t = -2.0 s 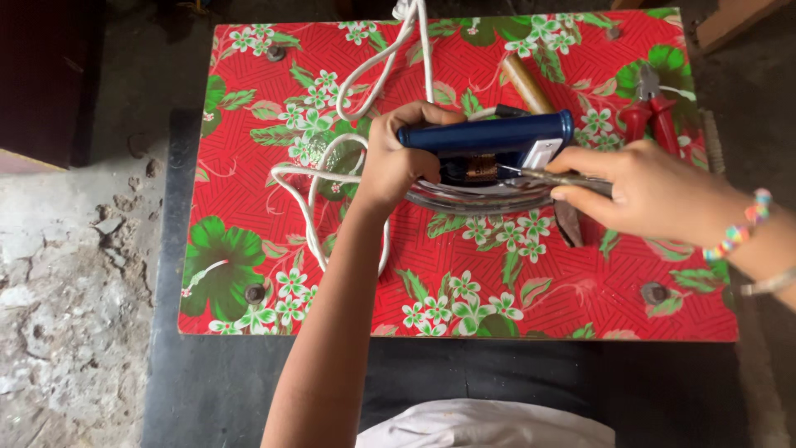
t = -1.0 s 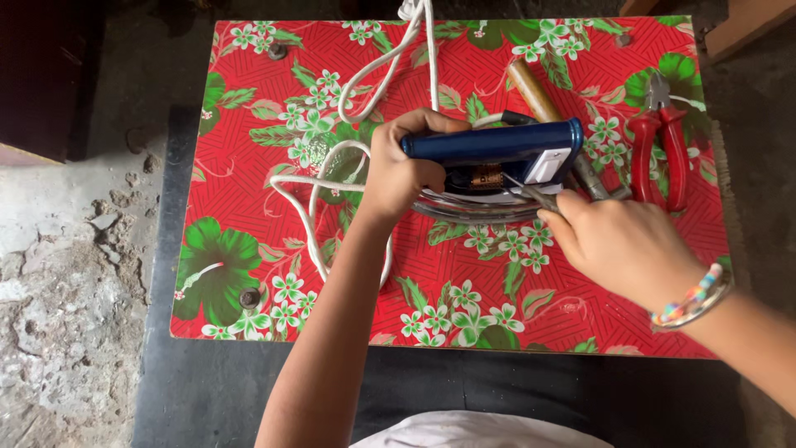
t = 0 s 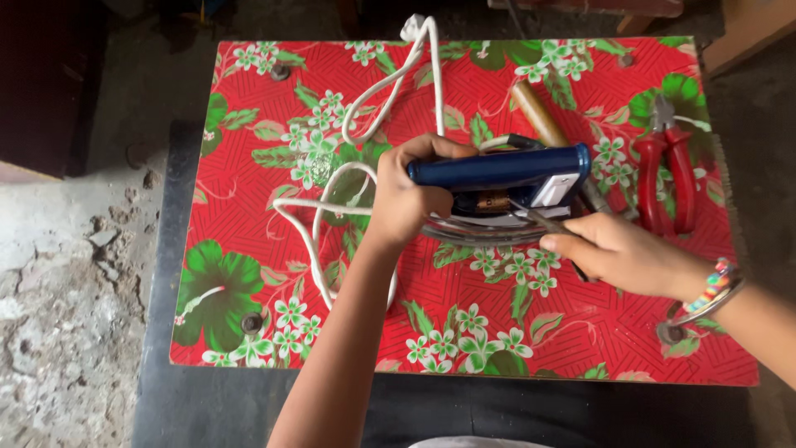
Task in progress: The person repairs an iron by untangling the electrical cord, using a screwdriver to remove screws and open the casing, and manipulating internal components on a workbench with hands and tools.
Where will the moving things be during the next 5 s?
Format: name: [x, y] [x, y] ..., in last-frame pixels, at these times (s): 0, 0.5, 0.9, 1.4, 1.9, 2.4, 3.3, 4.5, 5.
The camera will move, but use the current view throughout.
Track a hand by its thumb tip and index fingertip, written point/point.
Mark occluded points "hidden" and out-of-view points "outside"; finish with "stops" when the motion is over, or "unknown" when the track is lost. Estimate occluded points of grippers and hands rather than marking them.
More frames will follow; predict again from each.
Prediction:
yellowish tester screwdriver: [555, 228] [550, 221] [554, 225] [543, 230] [540, 230] [545, 230] [688, 152] [616, 158] [608, 161]
right hand: [548, 241]/[577, 266] [560, 241]/[586, 238] [544, 240]/[574, 258] [541, 230]/[568, 259] [528, 240]/[546, 245] [534, 252]/[555, 262] [658, 190]/[672, 204] [623, 189]/[631, 151] [528, 248]/[520, 215]

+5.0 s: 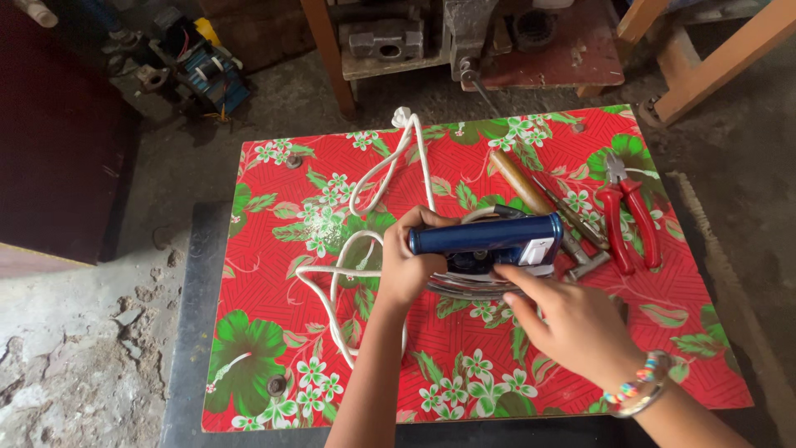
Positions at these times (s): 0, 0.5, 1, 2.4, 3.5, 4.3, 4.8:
right hand: [513, 297]/[502, 269] [484, 259]/[493, 262] [479, 250]/[488, 246] [484, 256]/[485, 247] [479, 248]/[487, 245] [505, 268]/[502, 242] [492, 257]/[492, 246]

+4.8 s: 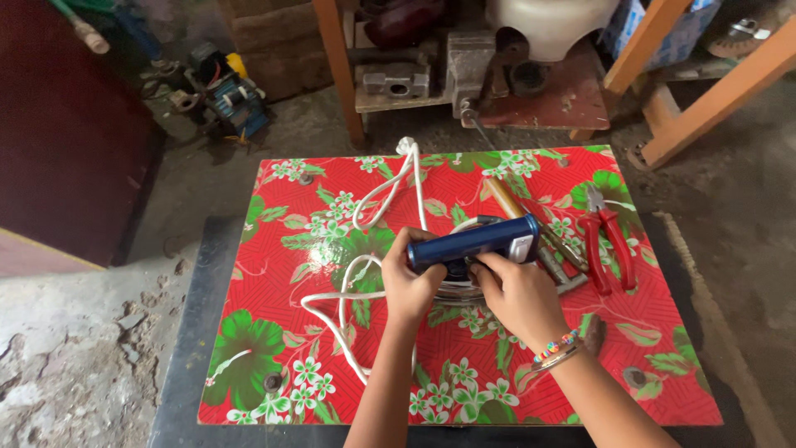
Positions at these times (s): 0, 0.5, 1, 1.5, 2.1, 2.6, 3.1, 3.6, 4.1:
left hand: [436, 267]/[433, 246] [436, 268]/[431, 247] [435, 267]/[429, 246] [431, 264]/[428, 244] [439, 275]/[419, 241] [442, 273]/[415, 245] stops
right hand: [476, 270]/[477, 261] [482, 279]/[477, 250] [493, 292]/[480, 252] [518, 278]/[498, 255] [468, 253]/[455, 231] [473, 271]/[452, 227] [469, 277]/[428, 227] [483, 285]/[434, 223] [482, 285]/[431, 221]

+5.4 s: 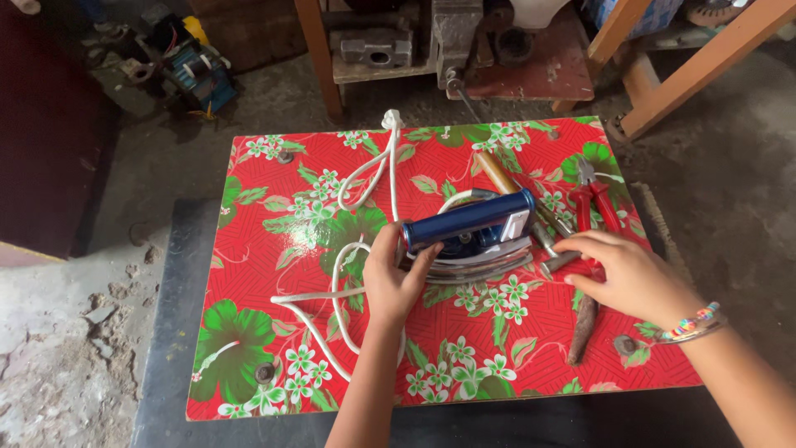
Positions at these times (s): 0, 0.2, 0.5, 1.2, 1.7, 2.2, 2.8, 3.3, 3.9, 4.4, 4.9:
yellowish tester screwdriver: [553, 220] [553, 220] [553, 220] [553, 220] [551, 222] [587, 224] [512, 242] [512, 250] [512, 251] [589, 243] [610, 216]
rusty brown chisel: [585, 322] [585, 322] [574, 331] [559, 310] stops
left hand: [438, 245]/[408, 226] [428, 237]/[396, 226] [426, 240]/[395, 230] [430, 245]/[398, 238] [429, 246]/[397, 240] [429, 245]/[397, 239] [431, 246]/[398, 239] [430, 246]/[398, 236] [431, 243]/[399, 232] [431, 243]/[399, 232] [433, 243]/[400, 241]
right hand: [568, 279]/[563, 245] [569, 288]/[569, 263] [568, 320]/[606, 323] [577, 277]/[584, 270] [560, 246]/[562, 221] [600, 232]/[598, 218] [523, 260]/[519, 232] [522, 269]/[517, 240] [529, 272]/[522, 238] [598, 249]/[600, 231] [622, 211]/[623, 207]

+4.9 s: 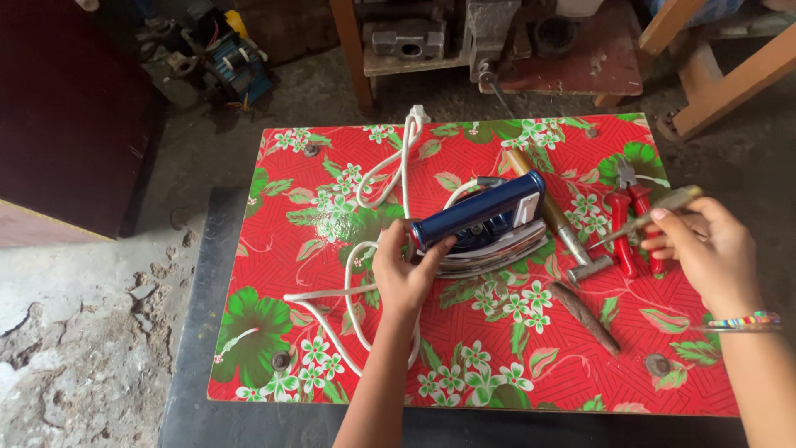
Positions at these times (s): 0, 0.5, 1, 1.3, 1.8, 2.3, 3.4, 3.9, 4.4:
yellowish tester screwdriver: [647, 218] [617, 200] [617, 200] [617, 195] [656, 180] [577, 226] [567, 230] stops
right hand: [661, 213]/[662, 209] [655, 229]/[670, 213] [654, 235]/[650, 223] [634, 229]/[604, 222] [655, 204]/[646, 189] [568, 229]/[565, 205] [562, 231]/[558, 212] stops

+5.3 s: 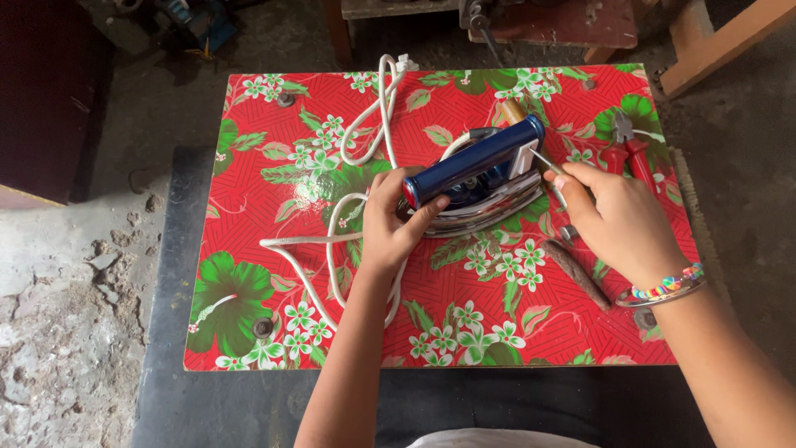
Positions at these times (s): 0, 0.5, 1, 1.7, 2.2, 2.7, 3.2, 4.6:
blue and chrome electric iron with white cord: [475, 180] [475, 181] [476, 180] [475, 180] [474, 180] [472, 178] [473, 172] [466, 136]
yellowish tester screwdriver: [566, 177] [565, 175] [569, 171] [563, 177] [573, 173] [571, 169] [588, 158] [564, 141]
left hand: [445, 203]/[426, 177] [446, 205]/[430, 184] [446, 205]/[429, 186] [448, 205]/[426, 190] [446, 204]/[427, 188] [445, 203]/[428, 183] [442, 192]/[424, 171] [435, 156]/[415, 133]
right hand: [565, 181]/[552, 174] [562, 180]/[563, 167] [564, 178]/[561, 160] [577, 186]/[556, 169] [582, 183]/[567, 157] [578, 180]/[566, 159] [584, 167]/[576, 148] [553, 148]/[551, 122]

